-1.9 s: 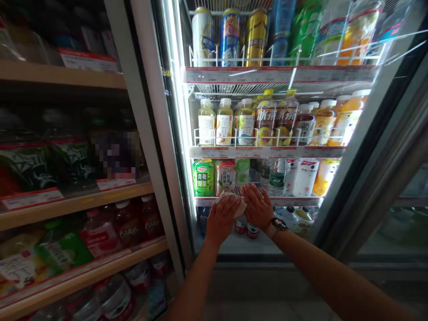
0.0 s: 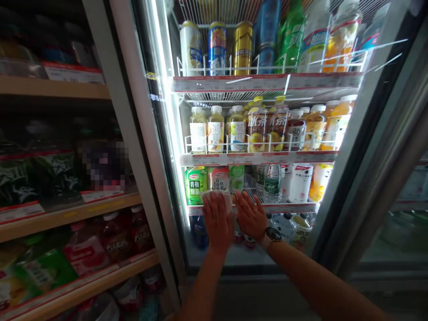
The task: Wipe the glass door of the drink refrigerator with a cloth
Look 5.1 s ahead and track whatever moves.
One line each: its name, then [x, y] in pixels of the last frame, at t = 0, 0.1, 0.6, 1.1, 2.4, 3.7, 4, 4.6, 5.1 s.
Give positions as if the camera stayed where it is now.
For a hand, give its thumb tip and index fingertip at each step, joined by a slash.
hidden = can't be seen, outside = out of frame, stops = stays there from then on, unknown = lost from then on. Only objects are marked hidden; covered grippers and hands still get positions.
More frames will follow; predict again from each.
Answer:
white cleaning cloth: [217, 201] [227, 204] [188, 203] [194, 206] [220, 193] [214, 200] [245, 206] [175, 210] [221, 194]
left hand: [228, 212]/[219, 198] [235, 215]/[229, 201] [199, 213]/[189, 198] [209, 213]/[198, 201] [235, 205]/[229, 191] [228, 208]/[215, 197] [252, 217]/[255, 204] [188, 218]/[174, 203] [233, 203]/[224, 191]
right hand: [237, 213]/[231, 198] [239, 214]/[231, 198] [239, 213]/[231, 198] [237, 213]/[227, 202] [263, 207]/[257, 190] [261, 207]/[254, 192] [261, 206]/[254, 193] [260, 207]/[258, 194] [259, 206]/[254, 193]

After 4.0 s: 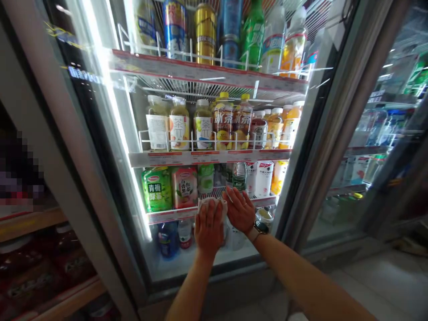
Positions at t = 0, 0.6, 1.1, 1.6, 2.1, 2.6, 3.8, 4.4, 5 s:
white cleaning cloth: [212, 209] [124, 224] [183, 200] [179, 201] [119, 221] [194, 198] [130, 212] [240, 209] [120, 217]
left hand: [220, 220]/[221, 206] [143, 231]/[122, 216] [198, 208]/[185, 196] [188, 214]/[182, 198] [145, 223]/[114, 213] [212, 207]/[200, 195] [156, 215]/[126, 207] [242, 220]/[251, 207] [143, 224]/[122, 208]
right hand: [227, 207]/[220, 195] [227, 209]/[223, 196] [226, 208]/[220, 195] [228, 208]/[221, 195] [227, 208]/[221, 194] [248, 204]/[243, 190] [253, 203]/[255, 189] stops

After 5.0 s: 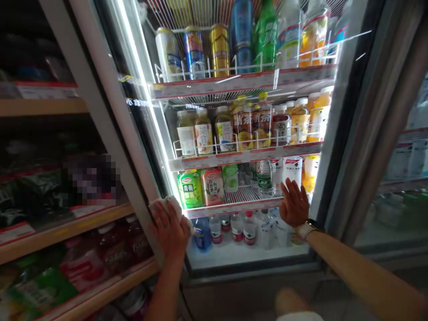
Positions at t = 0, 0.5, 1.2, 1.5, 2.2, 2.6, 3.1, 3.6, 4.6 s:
white cleaning cloth: [167, 210] [175, 196] [262, 209] [209, 195] [162, 201] [172, 198] [161, 202] [203, 200] [211, 204]
left hand: [183, 215]/[167, 203] [193, 201]/[173, 192] [262, 219]/[272, 208] [211, 206]/[206, 191] [176, 210]/[157, 200] [189, 205]/[172, 195] [174, 211]/[160, 200] [219, 207]/[210, 198] [219, 212]/[215, 201]
right hand: [281, 201]/[282, 185] [280, 200]/[280, 184] [280, 199]/[280, 183] [281, 200]/[280, 183] [251, 207]/[245, 193] [219, 201]/[210, 186] [219, 201]/[210, 186] [219, 200]/[211, 185] [229, 215]/[221, 201]

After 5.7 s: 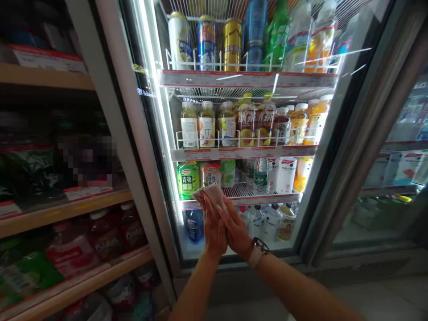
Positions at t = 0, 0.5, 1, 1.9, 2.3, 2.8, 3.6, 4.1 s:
white cleaning cloth: [210, 197] [202, 162] [210, 212] [214, 213] [222, 183] [233, 190] [223, 144] [210, 223]
left hand: [219, 218]/[204, 198] [199, 218]/[189, 202] [198, 222]/[190, 204] [199, 224]/[190, 206] [201, 224]/[190, 206] unknown
right hand: [223, 217]/[221, 201] [212, 179]/[196, 161] [215, 224]/[198, 219] [218, 226]/[203, 224] [236, 191]/[219, 192] [241, 201]/[228, 196] [224, 165]/[214, 149] [218, 233]/[202, 232]

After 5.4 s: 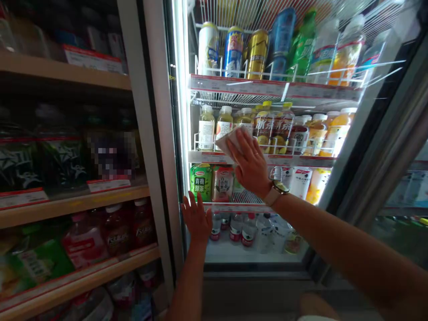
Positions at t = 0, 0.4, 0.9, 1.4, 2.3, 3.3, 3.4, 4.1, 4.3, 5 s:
white cleaning cloth: [233, 143] [223, 220] [300, 146] [279, 222] [278, 222] [288, 218] [302, 194] [330, 219] stops
left hand: [209, 208]/[197, 195] [211, 213]/[198, 196] [251, 205]/[246, 184] [272, 197]/[277, 179] [268, 195]/[277, 179] stops
right hand: [238, 163]/[229, 139] [226, 230]/[211, 227] [300, 161]/[301, 147] [283, 232]/[271, 227] [287, 232]/[272, 223] [292, 228]/[280, 215] [299, 206]/[294, 191] [315, 222]/[337, 213] [314, 219]/[337, 210] [318, 220]/[341, 211]

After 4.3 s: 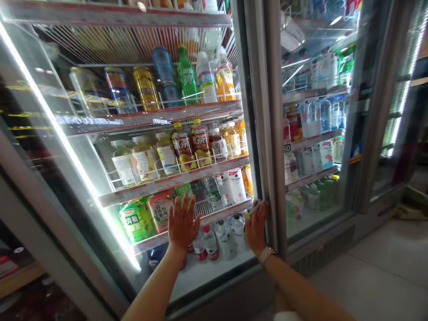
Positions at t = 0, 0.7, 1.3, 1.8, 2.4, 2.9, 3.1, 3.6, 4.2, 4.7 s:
white cleaning cloth: [256, 210] [258, 210] [220, 184] [206, 188] [168, 243] [108, 158] [107, 208] [118, 219] [123, 184] [119, 191]
left hand: [198, 212]/[194, 199] [199, 213]/[195, 199] [199, 215]/[194, 200] [176, 224]/[169, 208] [133, 229]/[113, 216] [131, 231]/[113, 217] [130, 237]/[108, 223] [136, 234]/[110, 219] [145, 192]/[133, 173] [143, 201]/[129, 183]
right hand: [247, 218]/[258, 205] [250, 217]/[261, 204] [214, 196]/[212, 179] [213, 198]/[200, 186] [179, 253]/[155, 257] [118, 179]/[88, 159] [118, 226]/[89, 213] [153, 212]/[117, 204] [161, 202]/[148, 185] [161, 203]/[149, 184]

